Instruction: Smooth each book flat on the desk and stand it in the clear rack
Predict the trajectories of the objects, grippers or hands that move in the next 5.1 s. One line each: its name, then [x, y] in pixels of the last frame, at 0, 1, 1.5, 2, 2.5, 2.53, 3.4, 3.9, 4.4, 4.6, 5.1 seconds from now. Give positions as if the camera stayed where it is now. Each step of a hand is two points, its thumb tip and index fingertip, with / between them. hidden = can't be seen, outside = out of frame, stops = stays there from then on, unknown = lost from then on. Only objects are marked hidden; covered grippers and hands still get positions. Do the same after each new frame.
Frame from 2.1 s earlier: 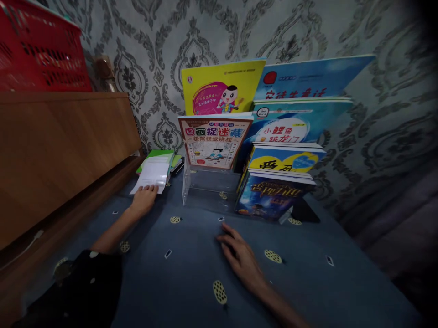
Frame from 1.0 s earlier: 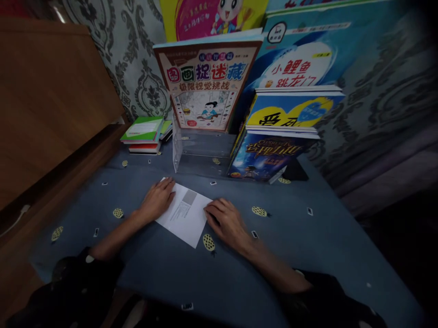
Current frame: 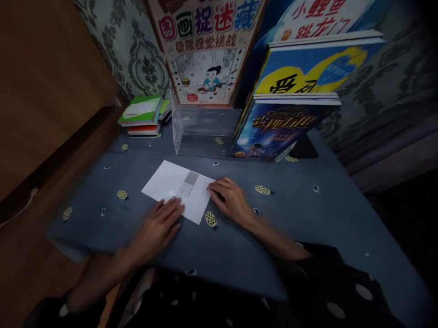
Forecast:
white booklet with grey square: [179, 190] [198, 209] [197, 209] [197, 209] [197, 224] [197, 225] [216, 201] [212, 202] stops
left hand: [176, 222]/[185, 206] [193, 221]/[202, 202] [186, 195]/[189, 180] [186, 195]/[188, 181] [188, 202]/[193, 189] [188, 203]/[194, 190] [181, 200]/[190, 191] [188, 212]/[188, 192] [189, 182]/[193, 175] [193, 181]/[196, 174] [222, 177]/[232, 171]
right hand: [210, 190]/[205, 193] [227, 240]/[214, 235] [192, 191]/[189, 176] [213, 212]/[209, 191] [222, 289]/[205, 250] [223, 285]/[205, 252] [263, 228]/[251, 229] [237, 173]/[236, 177] [229, 198]/[225, 196] stops

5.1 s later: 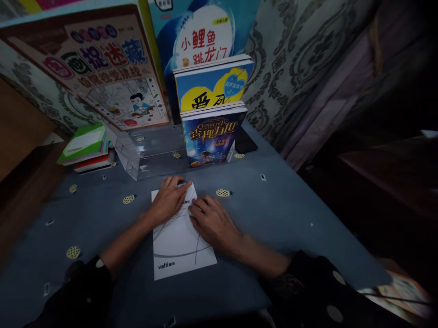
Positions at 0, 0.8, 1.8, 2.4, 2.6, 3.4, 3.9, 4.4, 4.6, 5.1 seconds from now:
white booklet with grey square: [179, 226] [179, 226] [179, 226] [179, 226] [179, 232] [162, 215] [86, 74] [111, 86] [115, 95] [116, 95]
left hand: [184, 192]/[192, 183] [182, 198]/[195, 190] [168, 221]/[173, 206] [165, 238]/[165, 218] [149, 210]/[149, 200] [133, 222]/[150, 209] [21, 70]/[42, 58] [81, 94]/[88, 91] [92, 103]/[88, 99] [94, 104]/[95, 102]
right hand: [192, 214]/[189, 213] [205, 191]/[195, 182] [191, 203]/[188, 188] [192, 235]/[185, 213] [194, 247]/[185, 223] [185, 210]/[183, 202] [121, 54]/[110, 32] [136, 83]/[132, 64] [141, 94]/[137, 60] [138, 97]/[148, 67]

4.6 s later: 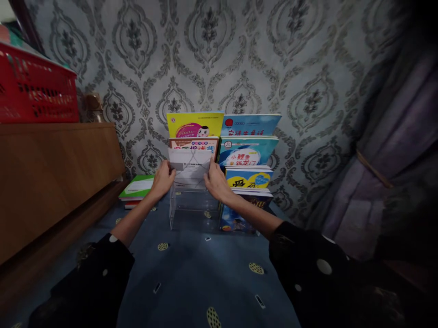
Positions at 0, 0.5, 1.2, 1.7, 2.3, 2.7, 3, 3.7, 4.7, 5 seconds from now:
green picture book: [140, 187] [140, 187] [140, 187] [140, 187] [140, 187] [140, 187] [140, 187] [141, 187] [139, 234] [140, 284]
left hand: [174, 170]/[173, 167] [174, 170]/[175, 169] [171, 170]/[174, 169] [171, 170]/[174, 169] [171, 171]/[174, 170] [171, 171]/[174, 168] [156, 175]/[158, 171] [143, 202]/[147, 192] [127, 260]/[137, 258] [127, 269]/[130, 256]
right hand: [205, 172]/[207, 157] [203, 174]/[211, 160] [206, 177]/[210, 170] [206, 180]/[209, 170] [204, 184]/[205, 173] [204, 186]/[205, 174] [204, 194]/[204, 179] [212, 259]/[205, 251] [211, 259]/[203, 258] [210, 261]/[202, 259]

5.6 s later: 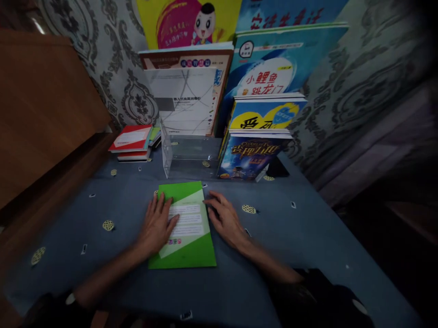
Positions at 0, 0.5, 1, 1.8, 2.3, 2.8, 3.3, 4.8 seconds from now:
green picture book: [182, 221] [202, 228] stops
left hand: [177, 216]/[172, 200] [182, 198]/[187, 183] [188, 199]/[191, 188] [221, 235]/[233, 221] [220, 292]/[243, 284] [186, 183]/[193, 179] [190, 186]/[197, 185] [197, 206]/[205, 201]
right hand: [210, 209]/[201, 204] [186, 205]/[180, 189] [222, 199]/[216, 184] [219, 202]/[214, 191] [217, 207]/[213, 193] [206, 205]/[199, 194] [176, 260]/[168, 237] [239, 327]/[213, 304]

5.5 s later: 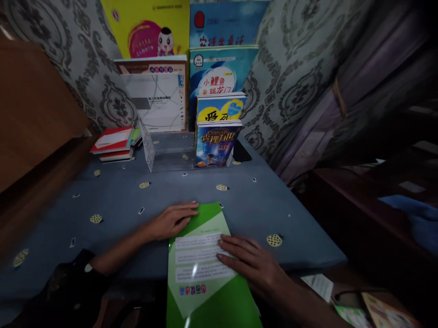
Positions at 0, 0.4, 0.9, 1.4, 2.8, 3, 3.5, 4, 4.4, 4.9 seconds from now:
green picture book: [204, 262] [197, 183] [192, 202] stops
left hand: [191, 217]/[202, 214] [158, 185]/[178, 187] [167, 197]/[167, 190] [167, 187]/[165, 168] [205, 191]/[213, 186] [209, 205]/[220, 203] [214, 230]/[230, 230] [192, 244]/[207, 227] [174, 201]/[178, 183] [171, 188]/[175, 175]
right hand: [236, 266]/[216, 255] [224, 182]/[226, 191] [208, 188]/[209, 187] [173, 189]/[163, 182] [206, 170]/[200, 167] [205, 171]/[200, 168] [203, 176]/[199, 170] [201, 180]/[198, 172] [196, 186]/[192, 180] [170, 240]/[157, 227]

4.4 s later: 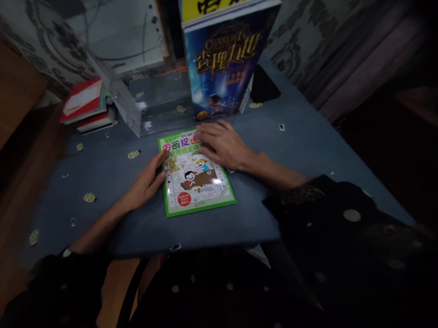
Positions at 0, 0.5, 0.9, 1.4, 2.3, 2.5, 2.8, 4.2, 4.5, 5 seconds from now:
green picture book: [194, 170] [194, 170] [194, 170] [159, 181] [158, 172] [156, 171] [156, 173] [154, 177] [155, 173] [155, 168]
left hand: [167, 173]/[169, 149] [161, 157]/[165, 138] [160, 156]/[162, 137] [174, 149]/[174, 133] [189, 175]/[189, 165] [189, 173]/[190, 164] [188, 171]/[191, 165] [140, 168]/[137, 167] [141, 159]/[139, 160] [157, 178]/[160, 166]
right hand: [195, 149]/[189, 141] [166, 218]/[152, 203] [183, 154]/[178, 140] [200, 144]/[194, 145] [206, 140]/[201, 148] [207, 139]/[200, 147] [208, 136]/[199, 141] [176, 155]/[167, 150] [175, 151]/[166, 146] [181, 157]/[172, 149]

